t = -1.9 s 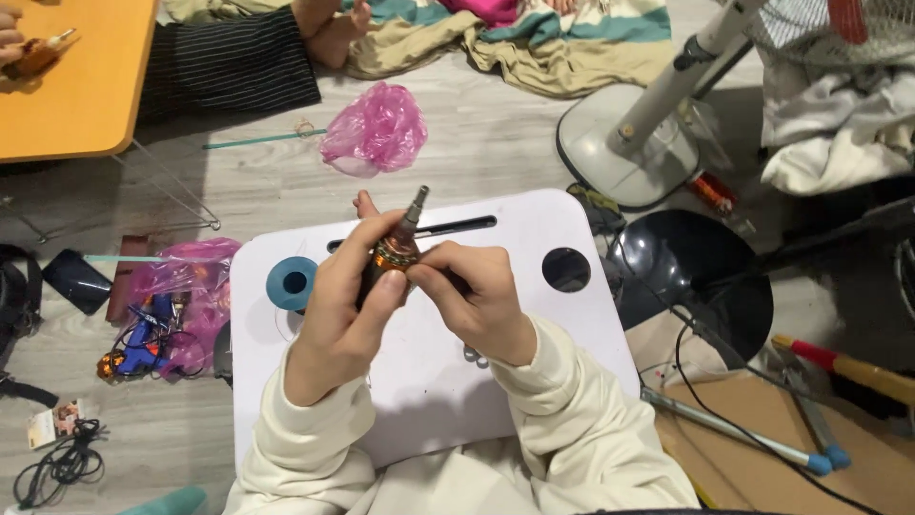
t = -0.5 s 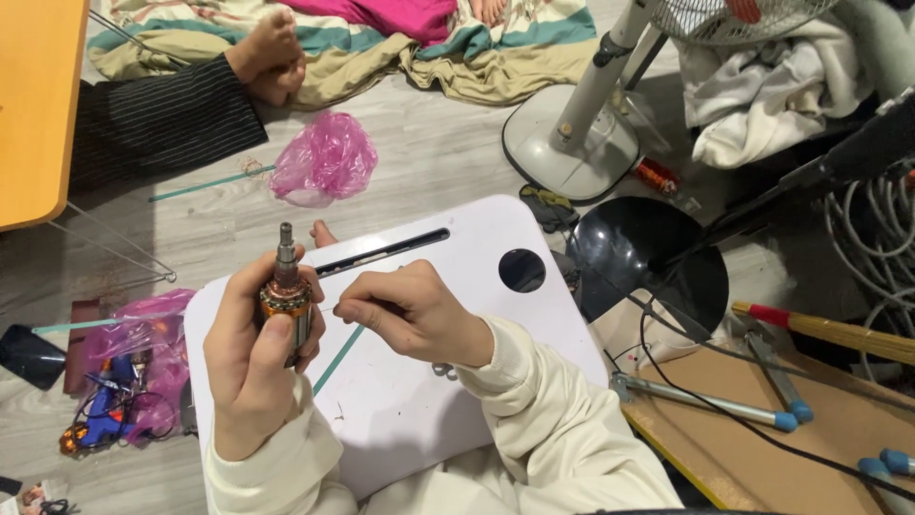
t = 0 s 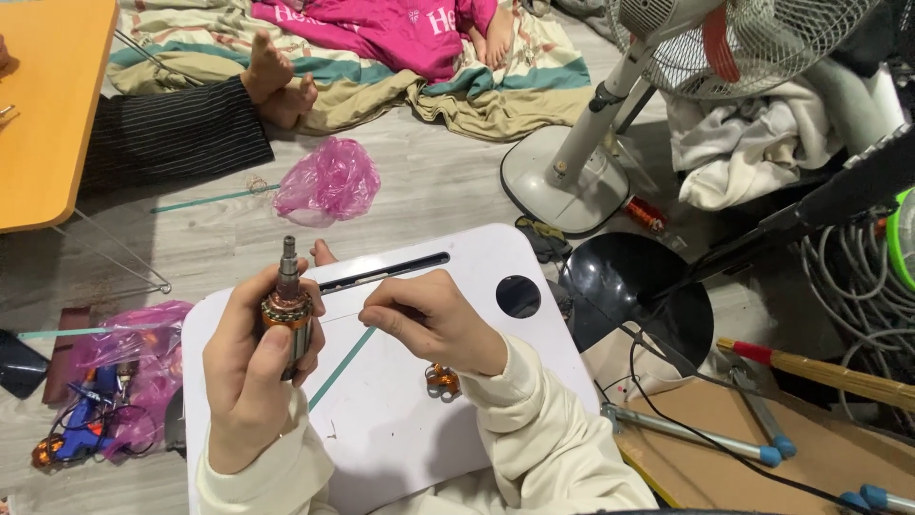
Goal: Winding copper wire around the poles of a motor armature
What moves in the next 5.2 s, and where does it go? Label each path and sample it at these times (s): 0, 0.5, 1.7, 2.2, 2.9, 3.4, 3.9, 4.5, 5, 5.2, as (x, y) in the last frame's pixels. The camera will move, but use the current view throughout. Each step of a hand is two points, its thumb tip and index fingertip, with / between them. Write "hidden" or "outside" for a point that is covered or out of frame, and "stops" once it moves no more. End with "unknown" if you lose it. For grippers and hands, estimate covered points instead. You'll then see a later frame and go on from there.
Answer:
copper-wound motor armature: (287, 312) (287, 306) (316, 314) (319, 316) (311, 317) (313, 316) (313, 317) (318, 315) stops
black pedestal fan: (826, 195) (826, 195) (826, 195) (842, 199) (835, 194) (854, 189) (878, 173) (880, 171) (867, 174) (871, 174)
thin copper wire: (345, 318) (342, 311) (403, 333) stops
left hand: (283, 328)/(292, 262) (285, 326)/(288, 261) (322, 332)/(335, 278) (325, 338)/(340, 283) (316, 340)/(329, 288) (317, 340)/(331, 285) (319, 342)/(331, 285) (320, 341)/(332, 286) (323, 342)/(337, 285) (325, 343)/(340, 285)
right hand: (364, 322)/(370, 324) (370, 316)/(366, 313) (888, 150)/(908, 137) (898, 114)/outside (889, 126)/outside outside outside outside outside outside

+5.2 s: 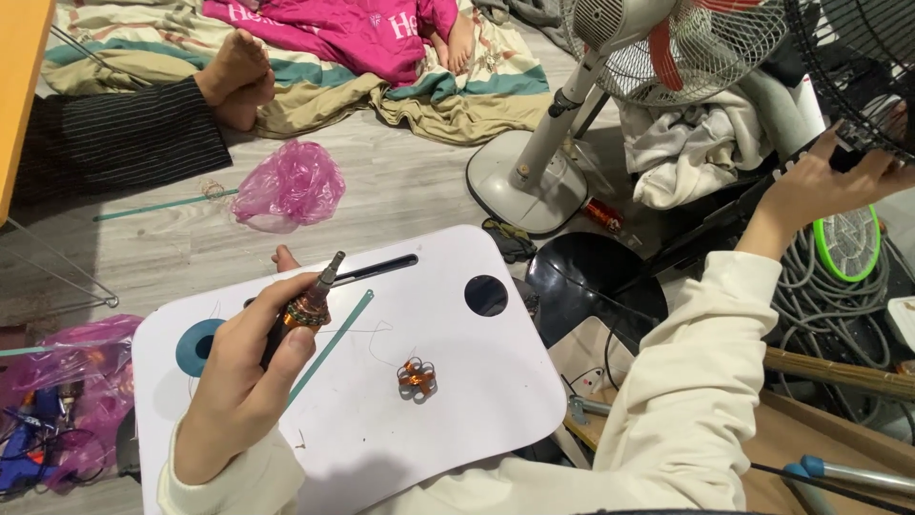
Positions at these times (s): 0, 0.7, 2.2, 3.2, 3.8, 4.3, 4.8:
copper-wound motor armature: (305, 312) (308, 316) (326, 319) (336, 329) (354, 308) (350, 301) (350, 297)
black pedestal fan: (789, 175) (796, 173) (786, 176) (803, 165) (807, 166) (795, 178) (782, 173)
left hand: (306, 338)/(320, 281) (304, 337)/(318, 281) (338, 324)/(346, 295) (338, 329)/(360, 308) (361, 311)/(367, 286) (352, 306)/(361, 285) (344, 314)/(363, 281)
right hand: (846, 122)/(894, 115) (853, 114)/(898, 101) (876, 129)/outside (880, 130)/outside (859, 137)/outside (837, 185)/(887, 182) (809, 160)/(844, 156)

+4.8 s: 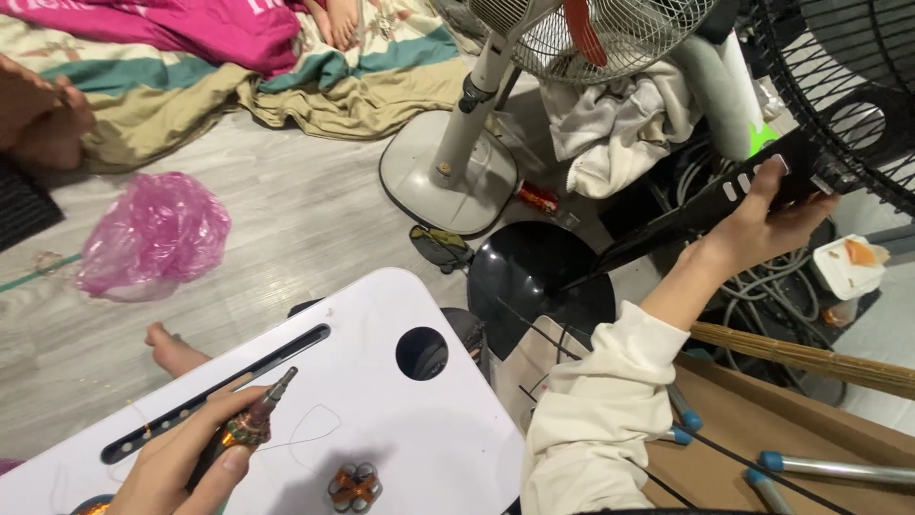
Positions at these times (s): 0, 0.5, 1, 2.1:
copper-wound motor armature: (244, 429) (228, 446) (228, 454) (232, 453)
black pedestal fan: (746, 183) (747, 169) (754, 169) (766, 159)
left hand: (239, 457)/(261, 398) (222, 481)/(249, 411) (223, 488)/(250, 415) (230, 488)/(258, 414)
right hand: (776, 165)/(817, 163) (768, 153)/(837, 153) (768, 154)/(841, 157) (728, 177)/(848, 166)

